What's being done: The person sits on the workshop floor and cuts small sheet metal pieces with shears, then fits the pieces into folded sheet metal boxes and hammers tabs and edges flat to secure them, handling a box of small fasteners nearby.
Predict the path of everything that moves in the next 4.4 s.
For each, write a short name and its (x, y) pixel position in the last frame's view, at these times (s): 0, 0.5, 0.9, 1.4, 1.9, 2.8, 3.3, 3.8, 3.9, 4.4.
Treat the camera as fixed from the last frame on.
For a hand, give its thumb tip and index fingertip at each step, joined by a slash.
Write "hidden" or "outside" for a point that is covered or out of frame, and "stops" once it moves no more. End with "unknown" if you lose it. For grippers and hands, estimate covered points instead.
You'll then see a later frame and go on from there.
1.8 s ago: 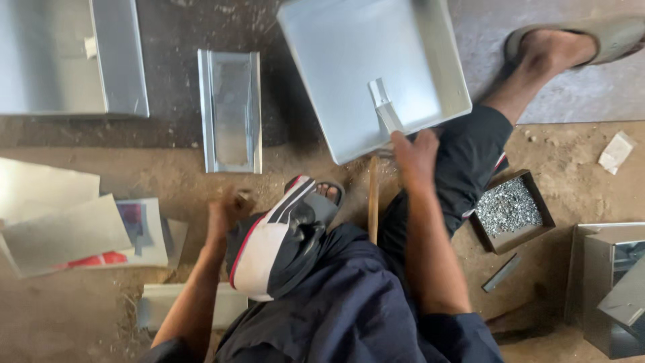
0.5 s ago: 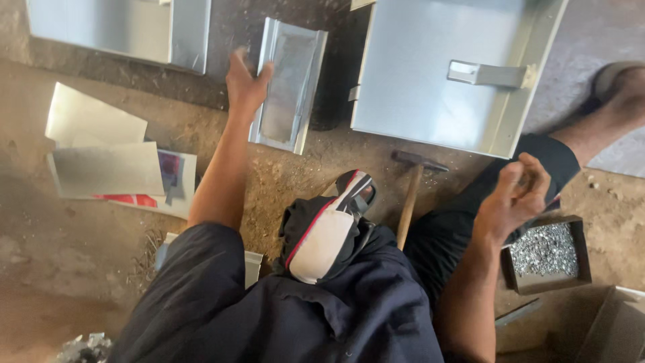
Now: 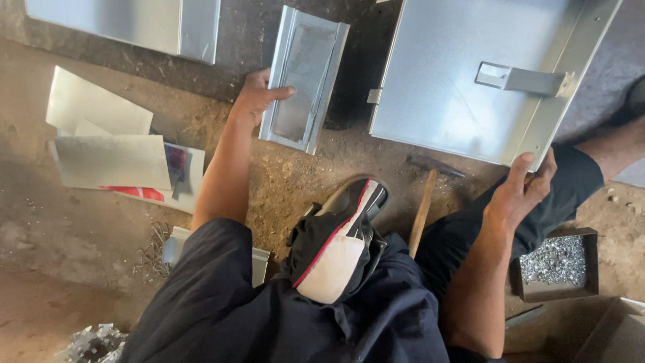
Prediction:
flanged rectangular metal panel: (304, 81) (338, 46) (453, 115) (460, 106) (392, 261) (470, 108) (457, 65) (453, 62) stops
left hand: (295, 89)/(292, 72) (326, 83)/(321, 56) (438, 142)/(447, 113) (450, 145)/(455, 105) (421, 327)/outside (478, 107)/(488, 73) (477, 32)/(454, 0) (468, 36)/outside (466, 37)/outside (470, 36)/outside
right hand: (529, 157)/(545, 145) (452, 120)/(464, 90) (495, 115)/(482, 119) (468, 150)/(473, 163) (458, 300)/(467, 248) (467, 197)/(476, 192) (462, 109)/(483, 110) (456, 103)/(471, 99) (455, 103)/(470, 100) (454, 102)/(476, 99)

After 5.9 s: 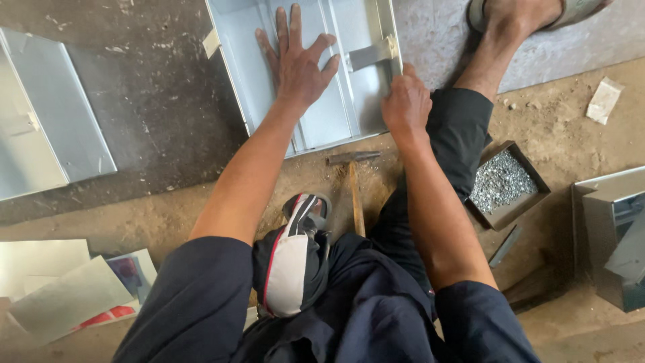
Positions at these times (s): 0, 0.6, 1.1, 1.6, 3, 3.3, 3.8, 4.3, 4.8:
shallow sheet metal box with hasp: (307, 61) (310, 64) (315, 66) (315, 66) (315, 66) (315, 66) (309, 59) (309, 81) (315, 86)
left hand: (339, 55)/(333, 39) (339, 56)/(335, 42) (338, 60)/(333, 47) (293, 80)/(279, 57) (267, 210)/(260, 200) (263, 195)/(258, 187) (304, 173)/(316, 149) (311, 155)/(320, 143) (300, 150)/(316, 139)
right hand: (396, 89)/(396, 87) (393, 93)/(394, 92) (505, 179)/(507, 174) (494, 189)/(491, 187) (440, 183)/(439, 179) (366, 171)/(363, 168) (370, 145)/(370, 142) (363, 152)/(365, 148) (356, 138)/(366, 126)

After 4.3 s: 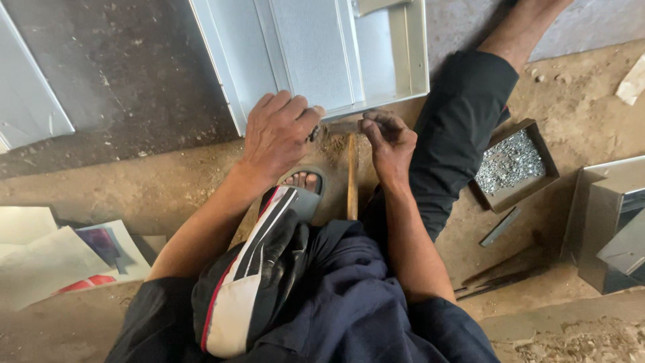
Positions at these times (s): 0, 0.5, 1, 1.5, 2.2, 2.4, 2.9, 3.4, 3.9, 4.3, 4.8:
shallow sheet metal box with hasp: (312, 28) (321, 37) (314, 41) (307, 23) (307, 23) (307, 23) (307, 23) (307, 23) (307, 23) (307, 23) (315, 5)
wooden-handled hammer: (353, 169) (353, 169) (353, 169) (353, 165) (446, 158) (423, 133) (424, 130) (422, 158) (420, 181) (363, 167) (363, 167)
dark steel punch: (313, 132) (308, 129) (310, 137) (340, 61) (367, 86) (366, 79) (368, 88) (369, 84) (367, 74) (353, 57) (277, 133)
left hand: (309, 124)/(320, 110) (296, 118)/(317, 106) (304, 129)/(319, 114) (353, 78)/(353, 63) (365, 94)/(371, 89) (365, 87)/(368, 82) (360, 78)/(373, 84) (360, 80)/(378, 76) (362, 82)/(377, 70) (369, 69)/(361, 62) (286, 135)/(287, 120)
right hand: (367, 120)/(370, 114) (361, 102)/(374, 88) (398, 102)/(386, 88) (345, 171)/(351, 176) (437, 178)/(424, 187) (423, 170)/(418, 192) (429, 163)/(424, 182) (521, 177)/(497, 199) (416, 188)/(400, 211) (487, 153)/(492, 148) (487, 152)/(492, 157)

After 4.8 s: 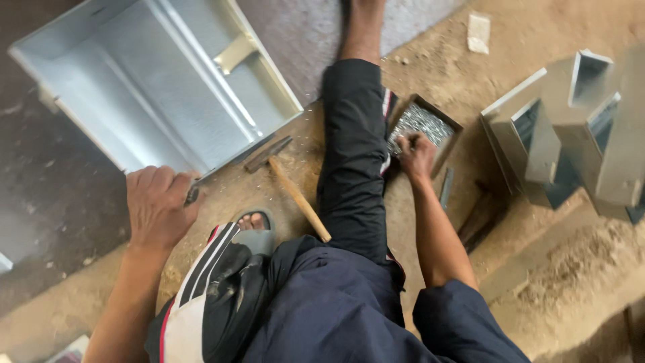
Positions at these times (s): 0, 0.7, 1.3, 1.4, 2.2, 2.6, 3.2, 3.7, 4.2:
shallow sheet metal box with hasp: (161, 81) (192, 97) (203, 110) (205, 111) (162, 64) (185, 62) (203, 87) stops
wooden-handled hammer: (292, 190) (292, 190) (292, 190) (292, 190) (292, 190) (292, 190) (301, 189) (272, 170) (260, 177)
dark steel punch: (192, 194) (226, 182) (220, 184) (219, 184) (215, 160) (215, 124) (228, 136) (244, 145) (246, 144)
left hand: (202, 192)/(195, 179) (220, 177)/(217, 172) (224, 176)/(215, 172) (221, 174)/(214, 171) (229, 162)/(216, 148) (215, 127)/(224, 118) (222, 143)/(227, 142) (234, 138)/(241, 145) (242, 134)/(244, 146)
right hand: (398, 136)/(405, 139) (260, 164)/(261, 165) (249, 154)/(248, 147) (249, 155)/(249, 148) (272, 127)/(270, 118) (273, 125)/(273, 116) (315, 219)/(330, 217) (307, 192)/(320, 204) (302, 196)/(315, 209)

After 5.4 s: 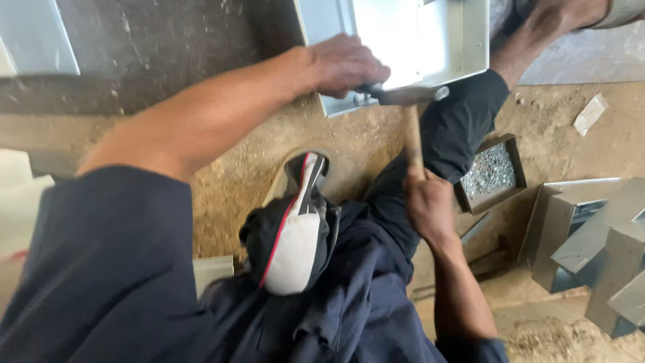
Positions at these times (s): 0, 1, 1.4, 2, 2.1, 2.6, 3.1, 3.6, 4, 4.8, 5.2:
shallow sheet metal box with hasp: (393, 22) (393, 22) (393, 22) (392, 36) (393, 40) (389, 15) (363, 24) outside outside outside (366, 20)
wooden-handled hammer: (413, 136) (439, 170) (391, 178) stops
dark steel punch: (369, 90) (380, 60) (281, 104) outside (256, 9) (297, 77) (250, 48) (267, 49) (273, 61) (288, 88) (347, 121)
left hand: (358, 81)/(372, 80) (373, 71)/(383, 59) (317, 103)/(295, 79) outside outside (324, 80)/(288, 35) (268, 39)/(262, 13) (305, 37)/(288, 6) (363, 86)/(378, 39) (312, 94)/(311, 71) (349, 106)/(368, 93)
right hand: (417, 169)/(416, 184) (427, 193)/(408, 209) (436, 115)/(444, 117) (405, 140)/(417, 129) (446, 116)/(473, 106) (412, 102)/(435, 90) (423, 95)/(436, 84) (446, 91)/(448, 81) (474, 147)/(472, 141) (477, 163)/(475, 167) (448, 144)/(444, 140)

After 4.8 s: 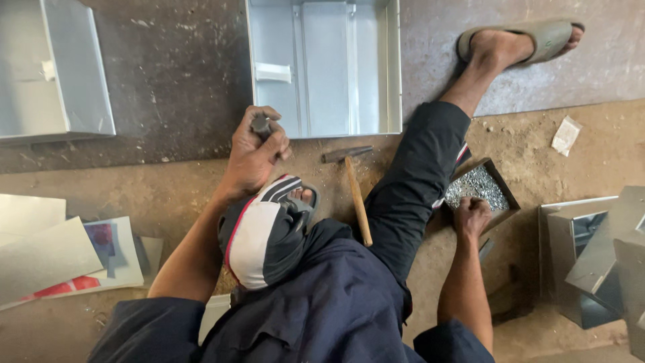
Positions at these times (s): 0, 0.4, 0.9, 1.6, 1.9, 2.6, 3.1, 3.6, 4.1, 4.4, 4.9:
shallow sheet metal box with hasp: (324, 61) (327, 76) (317, 88) (317, 87) (316, 92) (315, 81) stops
wooden-handled hammer: (356, 194) (356, 194) (356, 194) (356, 194) (356, 194) (361, 185) (376, 125) (370, 138) (447, 160) (469, 181) (358, 184)
dark steel punch: (262, 126) (321, 154) (313, 156) (312, 146) (311, 156) (333, 94) (353, 134) (353, 138) (356, 135) (357, 131) (360, 113)
left hand: (281, 128)/(280, 113) (321, 142)/(335, 130) (310, 144)/(316, 140) (306, 137)/(316, 134) (306, 146)/(321, 138) (343, 103)/(341, 93) (354, 138)/(364, 133) (346, 127)/(363, 135) (351, 130)/(362, 131) (353, 129)/(359, 131) (358, 126)/(360, 116)
right hand: (469, 195)/(468, 199) (423, 172)/(420, 169) (348, 157)/(350, 152) (353, 146)/(364, 135) (376, 142)/(370, 134) (355, 217)/(366, 219) (399, 192)/(395, 205) (391, 197)/(391, 213) (410, 195)/(417, 210) (508, 198)/(490, 215) (378, 216)/(373, 233)

